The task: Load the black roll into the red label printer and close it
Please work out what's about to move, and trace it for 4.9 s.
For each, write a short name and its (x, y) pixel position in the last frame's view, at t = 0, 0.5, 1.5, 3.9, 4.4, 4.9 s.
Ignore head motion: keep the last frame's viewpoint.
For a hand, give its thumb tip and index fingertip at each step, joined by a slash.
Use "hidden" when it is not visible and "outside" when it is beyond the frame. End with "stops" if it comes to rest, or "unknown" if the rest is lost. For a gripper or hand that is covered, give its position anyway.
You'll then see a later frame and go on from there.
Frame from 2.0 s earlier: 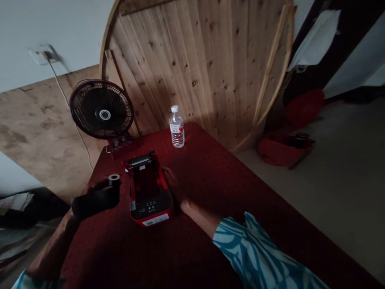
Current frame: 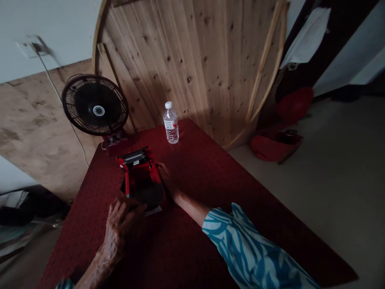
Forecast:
left hand: (139, 211)/(147, 207) (137, 217)/(144, 212) (134, 218)/(145, 212) (130, 197)/(131, 185) (128, 197)/(130, 185) (142, 185)/(150, 182)
right hand: (159, 167)/(153, 165) (150, 147)/(146, 150) (156, 171)/(151, 165) unknown

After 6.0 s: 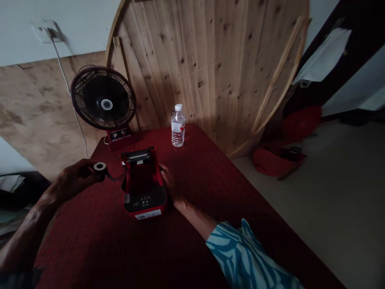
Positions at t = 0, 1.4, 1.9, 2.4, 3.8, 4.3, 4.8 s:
black roll with white core: (99, 172) (111, 180) stops
black roll with white core: hidden (111, 161) (136, 178) hidden hidden hidden hidden
left hand: (102, 176)/(99, 168) (110, 161)/(109, 159) (138, 182)/(139, 174) (146, 180)/(148, 181) (130, 212)/(146, 206) (130, 216)/(146, 209) (132, 219)/(145, 211)
right hand: (162, 170)/(156, 164) (162, 169)/(156, 164) (161, 170)/(156, 164) (161, 170)/(155, 164) (164, 159)/(159, 155) (159, 158)/(155, 165) (160, 173)/(156, 167)

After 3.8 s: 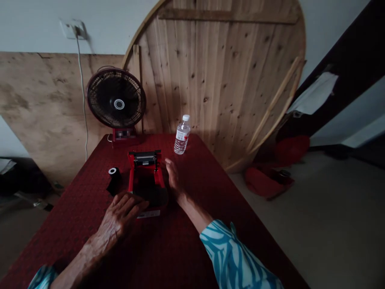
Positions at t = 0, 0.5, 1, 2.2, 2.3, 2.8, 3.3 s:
left hand: (133, 207)/(149, 204) (132, 212)/(147, 207) (133, 215)/(147, 209) (131, 191)/(133, 181) (131, 192)/(133, 181) (131, 192)/(131, 179) (139, 179)/(142, 177)
right hand: (167, 162)/(162, 158) (164, 161)/(159, 167) (162, 175)/(159, 169) stops

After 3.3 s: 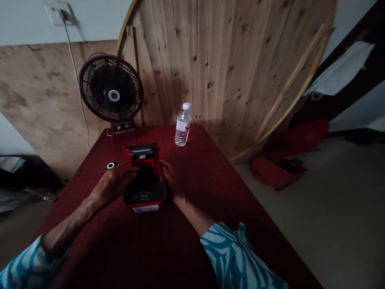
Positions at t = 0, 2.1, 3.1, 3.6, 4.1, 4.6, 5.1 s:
black roll with white core: (112, 168) (112, 168) (141, 176) hidden hidden hidden hidden
right hand: (162, 167)/(158, 162) (162, 167)/(158, 162) (161, 166)/(158, 161) (161, 166)/(157, 160) (162, 166)/(158, 160) (162, 166)/(158, 160) (168, 147)/(161, 143)

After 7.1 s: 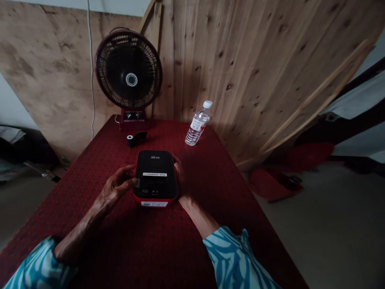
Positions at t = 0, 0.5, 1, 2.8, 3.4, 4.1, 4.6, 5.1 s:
black roll with white core: (131, 141) (131, 141) (131, 141) (131, 141) (131, 141) (125, 138) (121, 136) (116, 172)
left hand: (136, 177)/(134, 166) (137, 178)/(138, 166) (136, 179)/(136, 166) (123, 150)/(119, 145) (113, 145)/(109, 139) unknown

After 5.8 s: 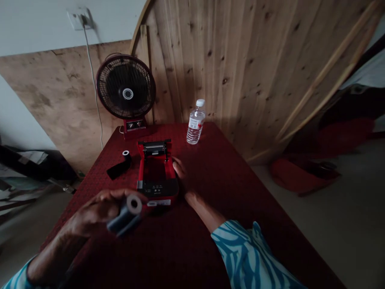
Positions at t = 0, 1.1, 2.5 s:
left hand: (119, 208)/(143, 198) (155, 172)/(161, 171) (152, 196)/(159, 196)

